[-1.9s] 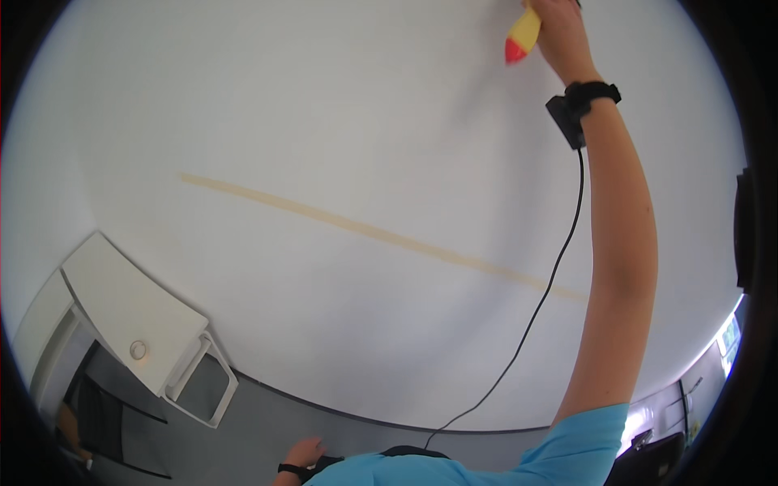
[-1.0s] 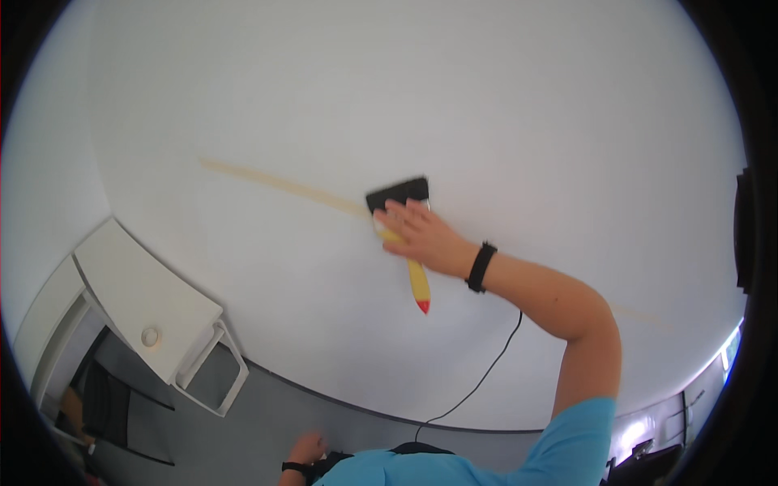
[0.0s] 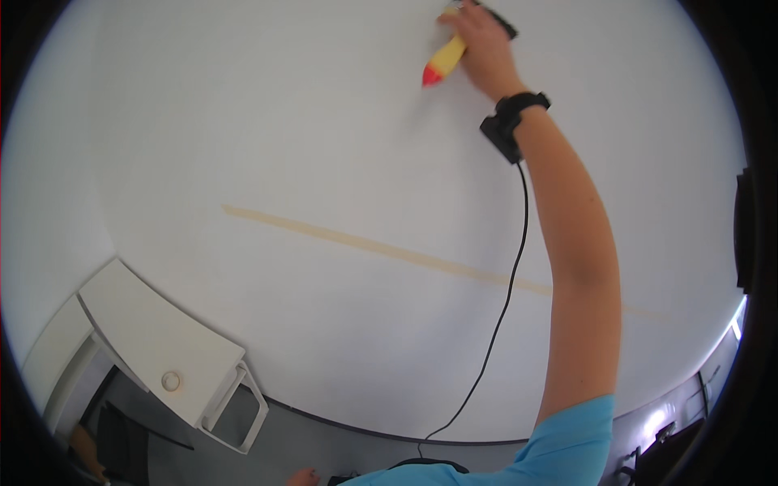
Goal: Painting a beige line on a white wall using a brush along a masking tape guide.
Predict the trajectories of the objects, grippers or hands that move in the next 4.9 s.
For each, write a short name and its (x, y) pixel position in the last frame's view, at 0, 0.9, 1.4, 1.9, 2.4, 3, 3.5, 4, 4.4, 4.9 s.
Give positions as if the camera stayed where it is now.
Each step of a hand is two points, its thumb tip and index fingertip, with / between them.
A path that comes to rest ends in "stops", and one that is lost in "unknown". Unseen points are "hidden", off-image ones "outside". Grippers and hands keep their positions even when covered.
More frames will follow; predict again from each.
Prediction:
paintbrush with yellow handle and red tip: (464, 39) (403, 99) (411, 25) (346, 227) (348, 303) (295, 319) (360, 343) (347, 328) (335, 280) (362, 134)
left hand: (319, 477)/(313, 469) (330, 470)/(326, 467) (325, 476)/(320, 472) (333, 469)/(327, 465) (308, 467)/(305, 467) (241, 449)/(236, 443) (225, 435)/(222, 427) (225, 425)/(220, 415) (222, 422)/(216, 413) (192, 408)/(186, 402)
right hand: (455, 41)/(441, 20) (393, 90)/(366, 82) (427, 3)/outside (344, 225)/(331, 222) (332, 313)/(313, 305) (278, 319)/(271, 301) (346, 337)/(347, 321) (334, 321)/(335, 304) (325, 281)/(337, 253) (363, 120)/(352, 92)

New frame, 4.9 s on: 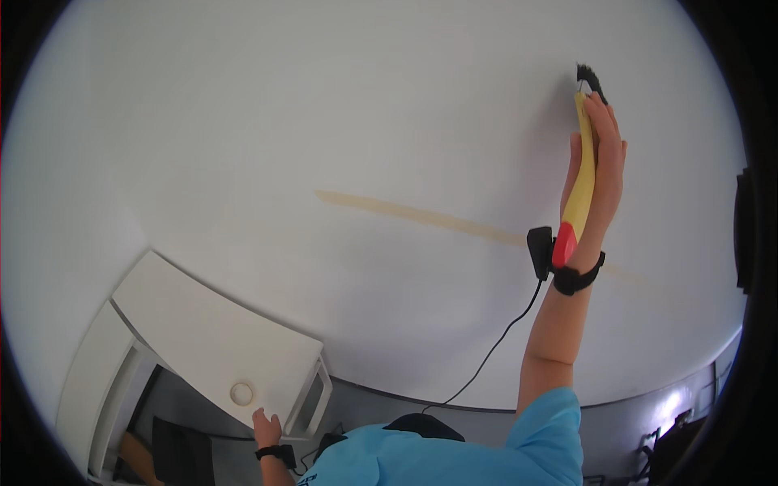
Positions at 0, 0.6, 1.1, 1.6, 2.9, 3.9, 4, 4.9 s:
paintbrush with yellow handle and red tip: (587, 148) (443, 194) (418, 266) outside outside (367, 235) (329, 225) (287, 51)
left hand: (272, 412)/(263, 406) (247, 416)/(242, 413) (263, 417)/(255, 418) (263, 410)/(263, 417) (255, 409)/(267, 416) (258, 413)/(264, 418) (258, 413)/(265, 417) (258, 416)/(269, 424)
right hand: (582, 130)/(585, 101) (445, 183)/(428, 155) (419, 263)/(390, 246) outside outside (367, 237)/(353, 237) (331, 233)/(317, 237) (287, 43)/(264, 44)

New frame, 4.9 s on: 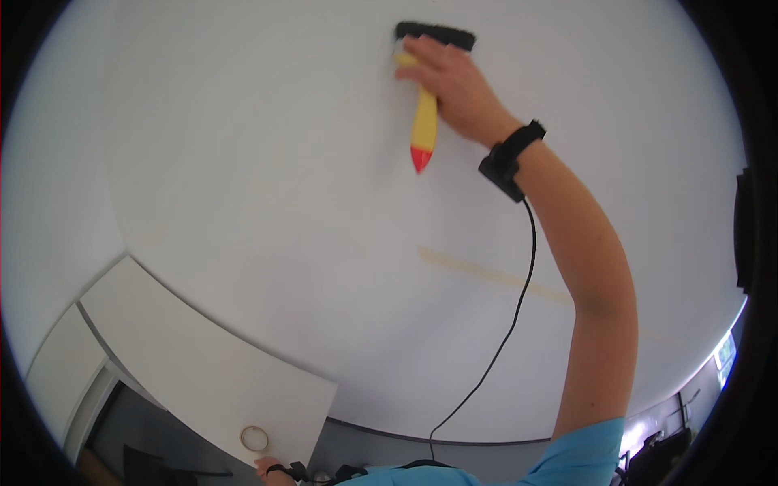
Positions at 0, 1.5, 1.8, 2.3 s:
paintbrush with yellow handle and red tip: (429, 89) (439, 319) (455, 271) (516, 111)
right hand: (429, 80)/(405, 68) (440, 320)/(425, 321) (443, 280)/(435, 270) (505, 114)/(505, 98)

